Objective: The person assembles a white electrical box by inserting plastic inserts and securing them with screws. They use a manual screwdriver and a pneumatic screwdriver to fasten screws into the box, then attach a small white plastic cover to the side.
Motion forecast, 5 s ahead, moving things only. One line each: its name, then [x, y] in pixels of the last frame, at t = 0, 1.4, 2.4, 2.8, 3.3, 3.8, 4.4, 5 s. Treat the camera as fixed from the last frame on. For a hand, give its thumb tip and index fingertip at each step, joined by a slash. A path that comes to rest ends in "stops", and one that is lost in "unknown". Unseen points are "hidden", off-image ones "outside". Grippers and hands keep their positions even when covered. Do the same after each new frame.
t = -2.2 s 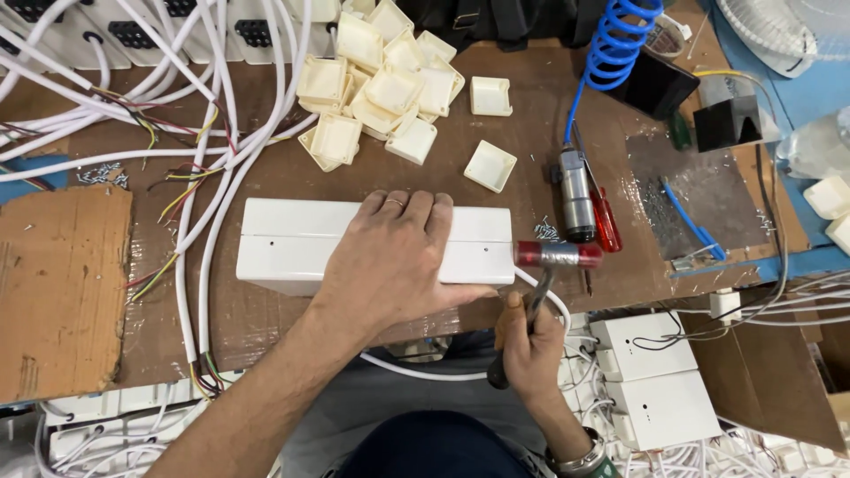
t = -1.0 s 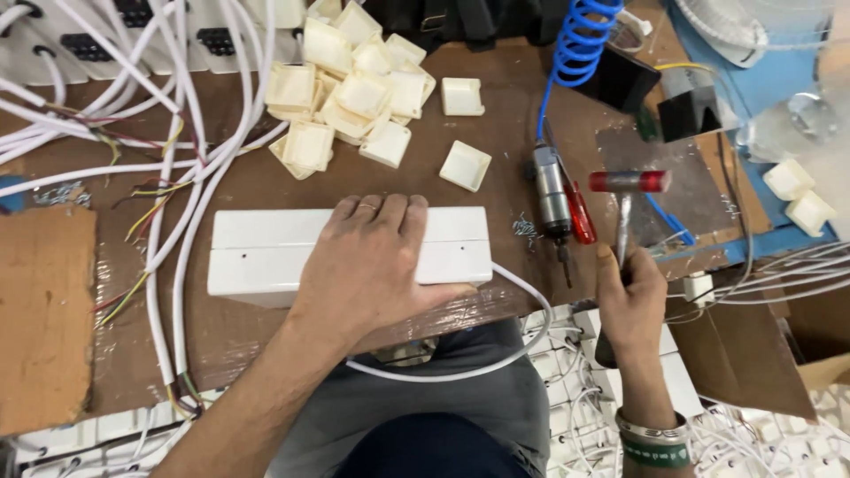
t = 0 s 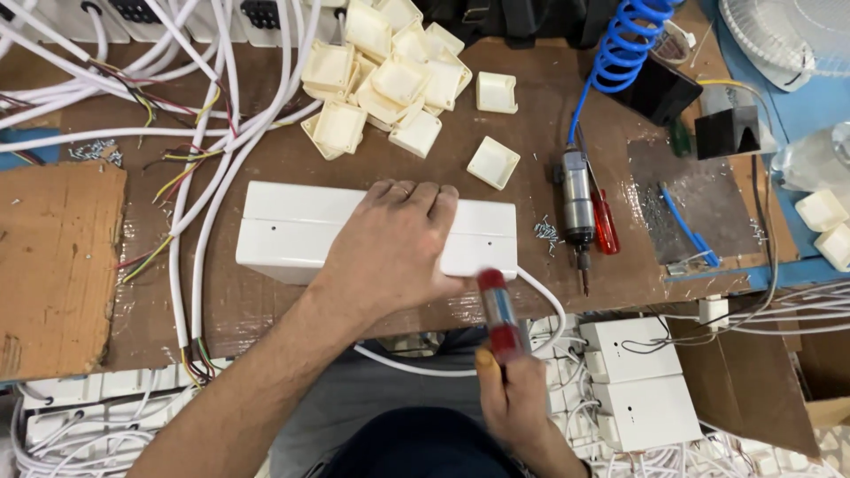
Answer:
red-tipped mallet: [503, 329] [639, 239] stops
left hand: [485, 284]/[437, 193] [478, 286]/[442, 194] [481, 277]/[437, 196] [475, 278]/[437, 200] [476, 279]/[436, 212] [476, 279]/[435, 212] [474, 280]/[439, 211] [490, 282]/[440, 192]
right hand: [481, 362]/[481, 371] [549, 216]/[555, 213] [498, 254]/[497, 240] [498, 250]/[498, 236] [497, 251]/[493, 239] [496, 250]/[499, 242] [506, 253]/[490, 245] [578, 197]/[596, 175]

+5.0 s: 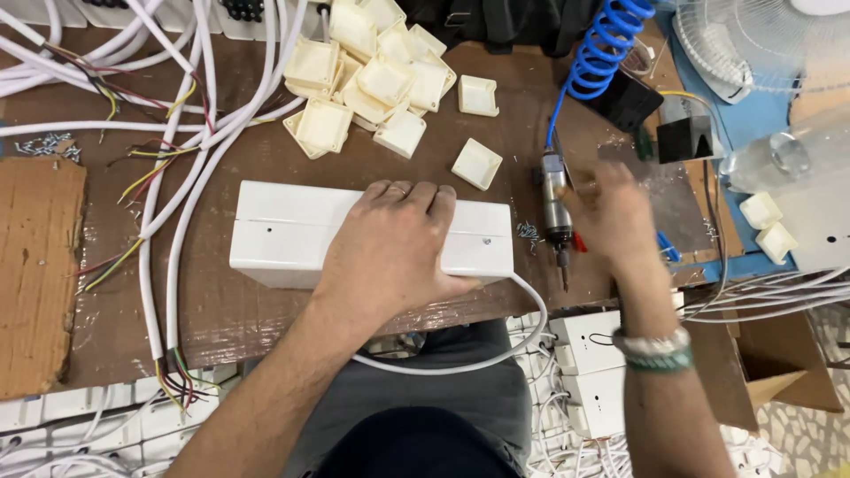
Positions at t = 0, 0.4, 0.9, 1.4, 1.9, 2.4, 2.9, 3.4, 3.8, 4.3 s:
pneumatic screwdriver: [556, 202] [556, 185] [557, 187] [573, 172] [702, 180] [647, 166] [617, 171] [598, 178] [589, 202] [570, 234]
red-handled screwdriver: [576, 236] [557, 198] [531, 149] [495, 154] stops
left hand: [479, 283]/[430, 193] [476, 278]/[431, 193] [459, 280]/[434, 192] [461, 279]/[434, 193] [475, 277]/[427, 200] [470, 277]/[424, 202] [474, 278]/[424, 202] [472, 277]/[423, 206] [474, 274]/[421, 207] [468, 278]/[423, 211]
right hand: [557, 201]/[573, 180] [544, 205]/[579, 196] [554, 194]/[578, 179] [559, 203]/[578, 174] [657, 172]/[619, 147] [575, 172]/[555, 141] [551, 194]/[533, 152] [539, 240]/[513, 209] [522, 261]/[504, 217] [493, 276]/[485, 232]

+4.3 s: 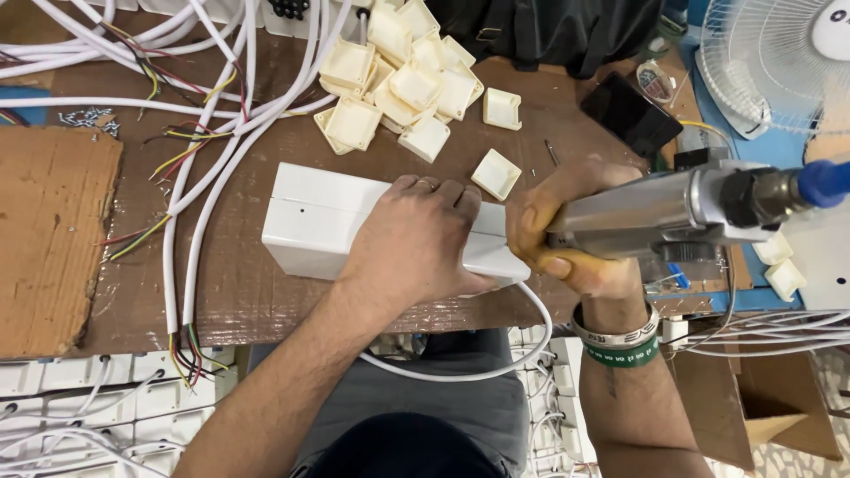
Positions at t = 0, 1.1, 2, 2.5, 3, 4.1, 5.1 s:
pneumatic screwdriver: [657, 215] [667, 208] [660, 197] [657, 202] [637, 217] [641, 253] [681, 234]
white electrical box: [396, 228] [397, 230] [402, 235] [403, 232] [405, 232] [415, 236] [415, 236]
left hand: [496, 277]/[457, 208] [505, 277]/[457, 214] [488, 282]/[468, 194] [483, 280]/[467, 194] [483, 281]/[469, 195] [609, 254]/[636, 227] [604, 215]/[588, 152]
right hand: [546, 266]/[539, 224] [559, 263]/[562, 218] [624, 187]/[610, 191] [616, 193]/[612, 207] [600, 206]/[596, 216] [557, 280]/[560, 278] [631, 235]/[627, 220]

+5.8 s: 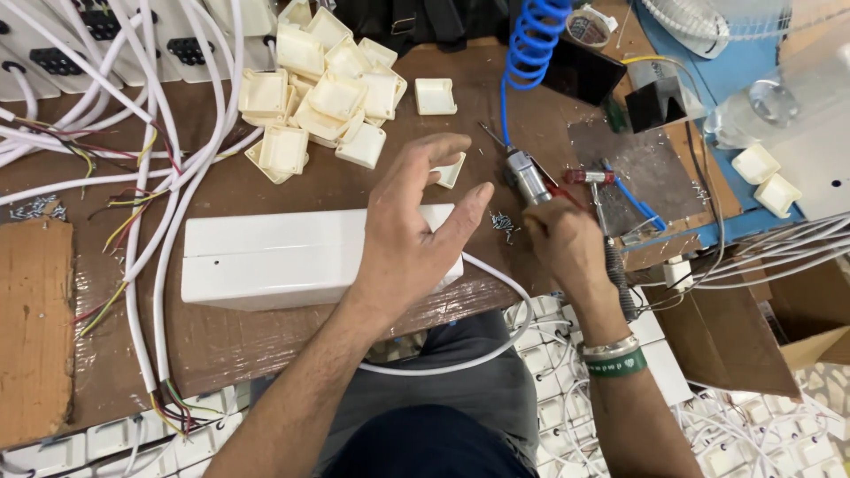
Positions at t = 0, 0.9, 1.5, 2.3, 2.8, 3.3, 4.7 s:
pneumatic screwdriver: [534, 190] [534, 183] [534, 183] [595, 159] [529, 179] [406, 219] outside
small metal screw: hidden [521, 225] [501, 239] [419, 250] [365, 257] [314, 275] [170, 280]
left hand: [485, 198]/[465, 145] [488, 233]/[488, 211] [489, 243]/[496, 237] [457, 213]/[462, 207] [350, 265]/[356, 246] [306, 294]/[313, 273] [174, 292]/[100, 256]
right hand: [536, 224]/[531, 214] [524, 235]/[528, 222] [515, 221]/[534, 187] [600, 159]/[575, 154] [592, 114]/[540, 73] [468, 155]/[436, 105] [7, 239]/outside

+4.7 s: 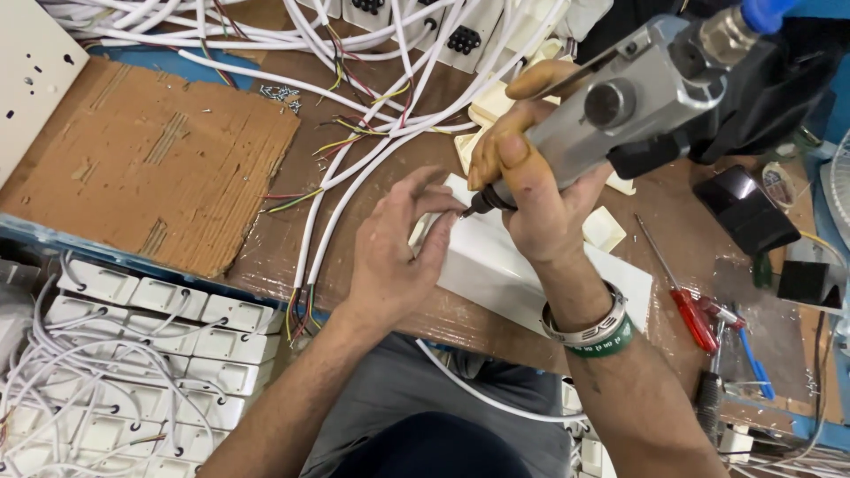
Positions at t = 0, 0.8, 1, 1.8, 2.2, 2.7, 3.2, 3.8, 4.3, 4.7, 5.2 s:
pneumatic screwdriver: [598, 122] [591, 110] [588, 111] [551, 96] [547, 99] [557, 93] [561, 92] [585, 97] [584, 97] [578, 117] [566, 106]
left hand: [451, 223]/[437, 169] [449, 170]/[466, 195] [450, 170]/[471, 187] [453, 173]/[470, 198] [452, 174]/[467, 197] [453, 175]/[473, 195] [453, 174]/[472, 187] stops
right hand: [503, 138]/[518, 86] [494, 154]/[503, 109] [491, 154]/[499, 108] [463, 155]/[479, 111] [460, 159]/[473, 113] [469, 153]/[484, 111] [474, 153]/[485, 102] [493, 149]/[511, 109] [483, 153]/[505, 103] [470, 164]/[506, 118] [466, 160]/[491, 109]

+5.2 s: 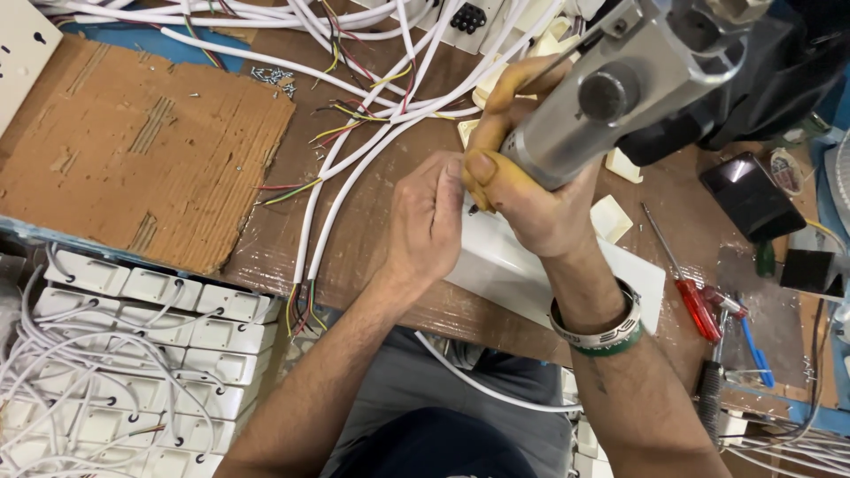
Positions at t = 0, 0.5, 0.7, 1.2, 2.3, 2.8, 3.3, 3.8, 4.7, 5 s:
pneumatic screwdriver: [598, 104] [569, 96] [546, 92] [565, 87] [537, 72] [540, 78] [537, 85] [536, 84] [522, 77] [534, 77]
white electrical box: [525, 263] [526, 265] [525, 264] [525, 267] [550, 259] stops
left hand: [456, 168]/[477, 181] [456, 171]/[476, 184] [457, 172]/[468, 193] [457, 173]/[477, 180] [487, 210]/[501, 202] [490, 212]/[502, 204] [492, 212]/[502, 204] [491, 211]/[506, 202] [485, 208]/[493, 204] [486, 207]/[500, 202]
right hand: [473, 158]/[503, 101] [457, 164]/[485, 79] [447, 170]/[466, 109] [453, 165]/[477, 102] [464, 145]/[452, 112] [467, 146]/[459, 112] [463, 156]/[460, 122] [463, 155]/[456, 121] [455, 154]/[451, 133] [456, 158]/[461, 130]

